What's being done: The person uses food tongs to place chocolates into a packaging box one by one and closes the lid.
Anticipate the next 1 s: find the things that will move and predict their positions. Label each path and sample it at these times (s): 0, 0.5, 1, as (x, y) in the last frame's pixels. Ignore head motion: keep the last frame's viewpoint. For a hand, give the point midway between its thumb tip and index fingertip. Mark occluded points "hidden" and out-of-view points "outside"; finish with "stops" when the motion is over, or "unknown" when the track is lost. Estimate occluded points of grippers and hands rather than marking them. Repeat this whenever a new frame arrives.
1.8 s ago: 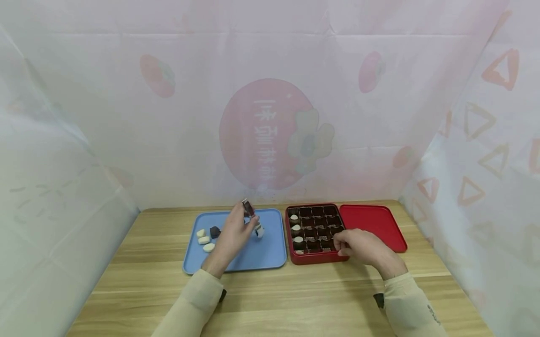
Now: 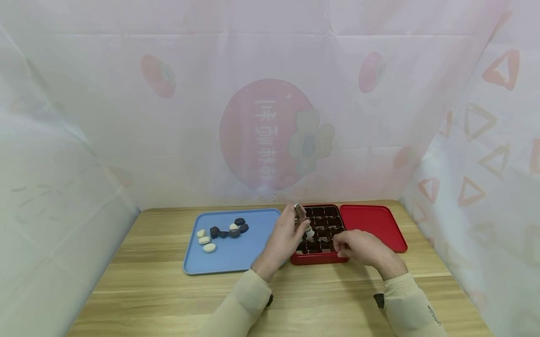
metal food tongs: (303, 218) (290, 214) (264, 210)
left hand: (300, 218) (288, 213) (264, 208)

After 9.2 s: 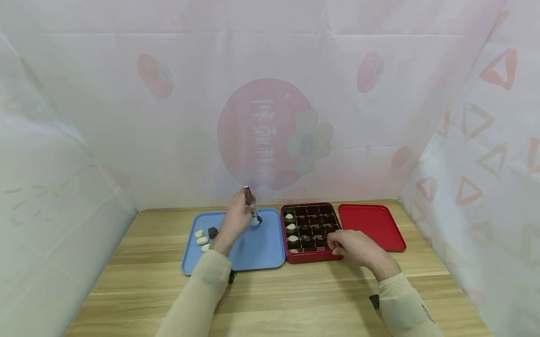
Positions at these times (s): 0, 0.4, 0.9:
metal food tongs: (251, 203) (267, 199) (285, 196)
dark oval chocolate: (258, 220) (273, 213) (291, 212)
left hand: (246, 201) (262, 197) (279, 194)

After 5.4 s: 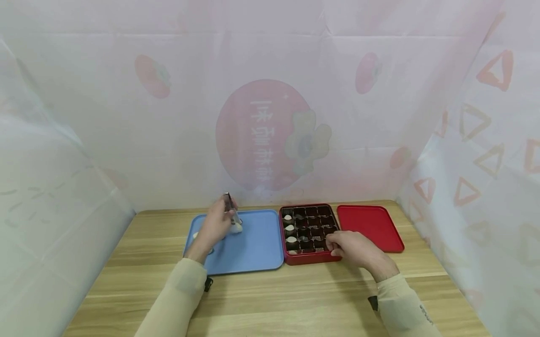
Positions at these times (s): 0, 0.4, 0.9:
metal food tongs: (231, 209) (243, 209) (261, 209)
white round chocolate: (237, 227) (251, 225) (270, 225)
left hand: (227, 208) (240, 207) (257, 209)

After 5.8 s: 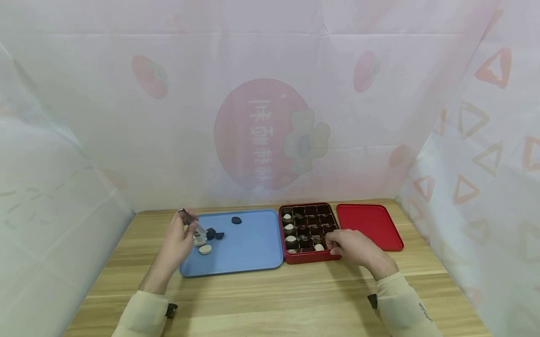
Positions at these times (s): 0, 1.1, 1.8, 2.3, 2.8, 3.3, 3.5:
metal food tongs: (192, 223) (198, 217) (241, 209) (271, 210) (295, 212) (309, 216) (301, 212)
white oblong chocolate: (200, 242) (213, 231) (253, 224) (283, 224) (306, 228) (317, 236) (317, 236)
left hand: (189, 219) (196, 216) (238, 208) (268, 209) (293, 212) (303, 212) (298, 210)

